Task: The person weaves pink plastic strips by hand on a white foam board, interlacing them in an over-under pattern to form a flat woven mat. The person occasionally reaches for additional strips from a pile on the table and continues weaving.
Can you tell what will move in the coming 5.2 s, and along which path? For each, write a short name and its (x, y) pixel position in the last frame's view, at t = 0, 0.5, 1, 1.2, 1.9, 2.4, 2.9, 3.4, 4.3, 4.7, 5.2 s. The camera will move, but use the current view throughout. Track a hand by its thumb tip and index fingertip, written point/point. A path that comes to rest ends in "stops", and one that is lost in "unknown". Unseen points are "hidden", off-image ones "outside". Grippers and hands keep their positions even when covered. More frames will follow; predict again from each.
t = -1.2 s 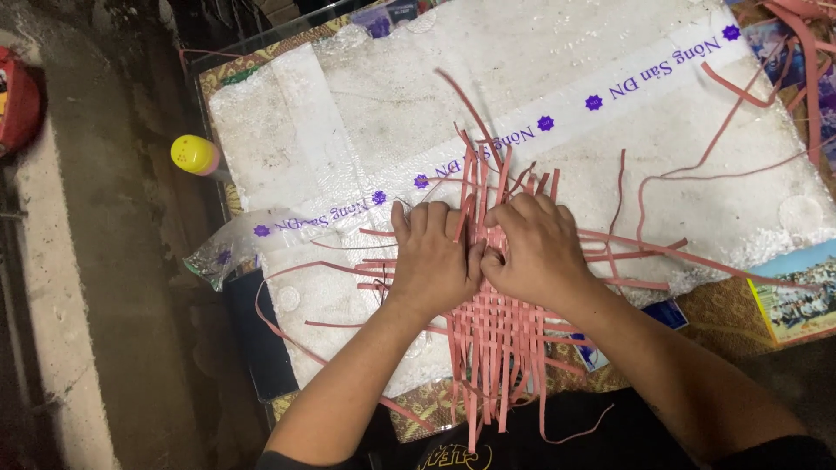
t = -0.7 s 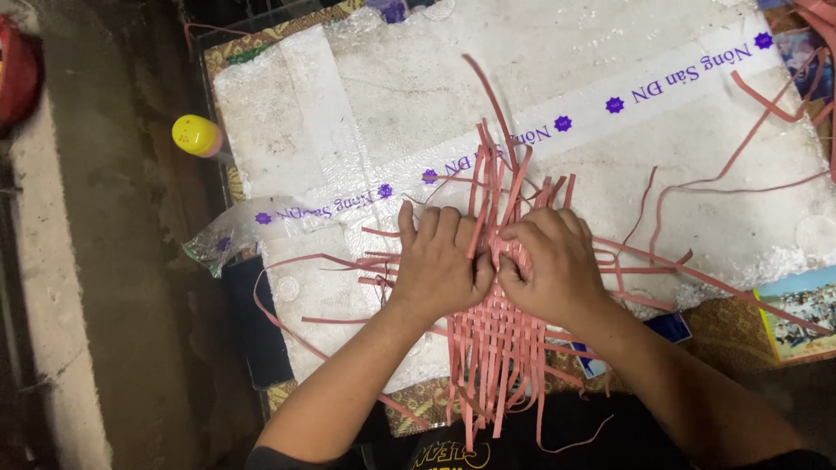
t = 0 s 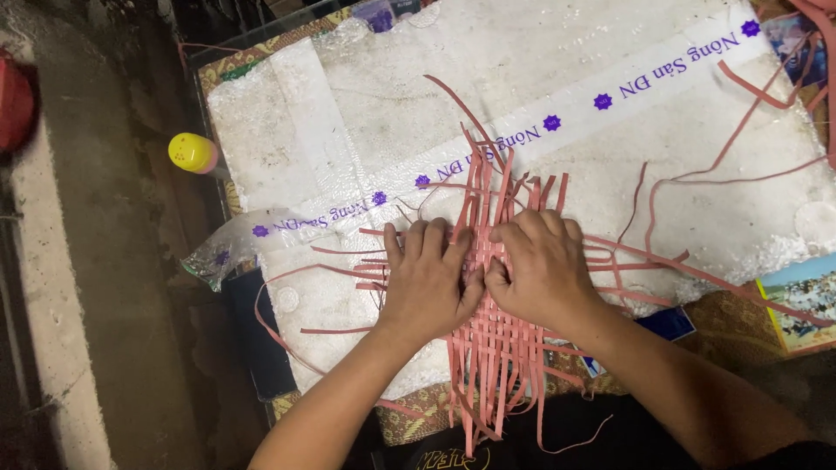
left hand: (478, 274)/(467, 233) (478, 271)/(467, 237) (485, 270)/(471, 243) (485, 271)/(470, 243) (484, 271)/(468, 246) (479, 270)/(468, 239) (480, 266)/(470, 222) (456, 240)/(458, 239) (454, 257)/(460, 245) (476, 261)/(472, 239) (501, 270)/(494, 245)
right hand: (498, 266)/(496, 240) (498, 267)/(495, 244) (525, 268)/(528, 247) (523, 267)/(523, 249) (522, 266)/(520, 250) (502, 254)/(503, 225) (502, 252)/(502, 226) (501, 252)/(505, 239) (489, 260)/(497, 241) (496, 260)/(498, 242) (526, 261)/(535, 237)

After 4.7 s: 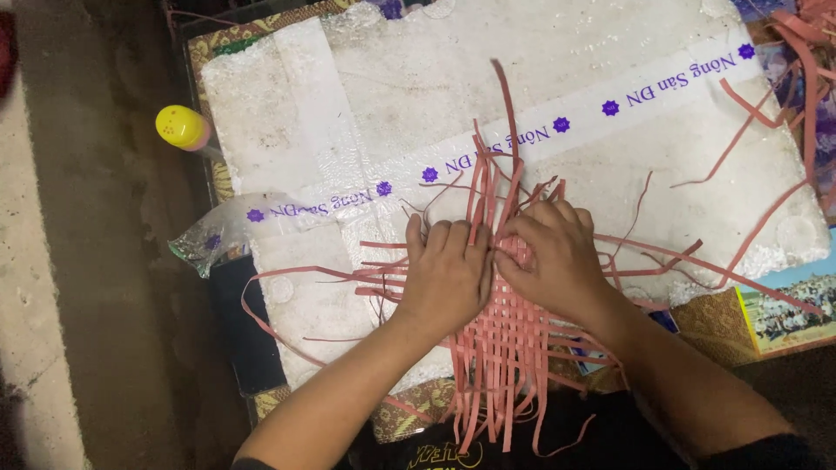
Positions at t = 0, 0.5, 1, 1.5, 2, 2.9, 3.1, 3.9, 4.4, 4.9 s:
left hand: (487, 257)/(484, 235) (513, 267)/(506, 242) (531, 275)/(515, 234) (525, 274)/(500, 229) (522, 275)/(497, 234) (523, 273)/(497, 244) (527, 279)/(497, 241) (532, 276)/(502, 242) (538, 277)/(527, 234) (536, 271)/(523, 230)
right hand: (504, 258)/(508, 240) (535, 259)/(546, 237) (537, 260)/(550, 240) (539, 260)/(549, 246) (527, 258)/(524, 240) (536, 266)/(529, 251) (547, 269)/(543, 250) (559, 274)/(551, 256) (565, 296)/(566, 255) (556, 296)/(555, 254)

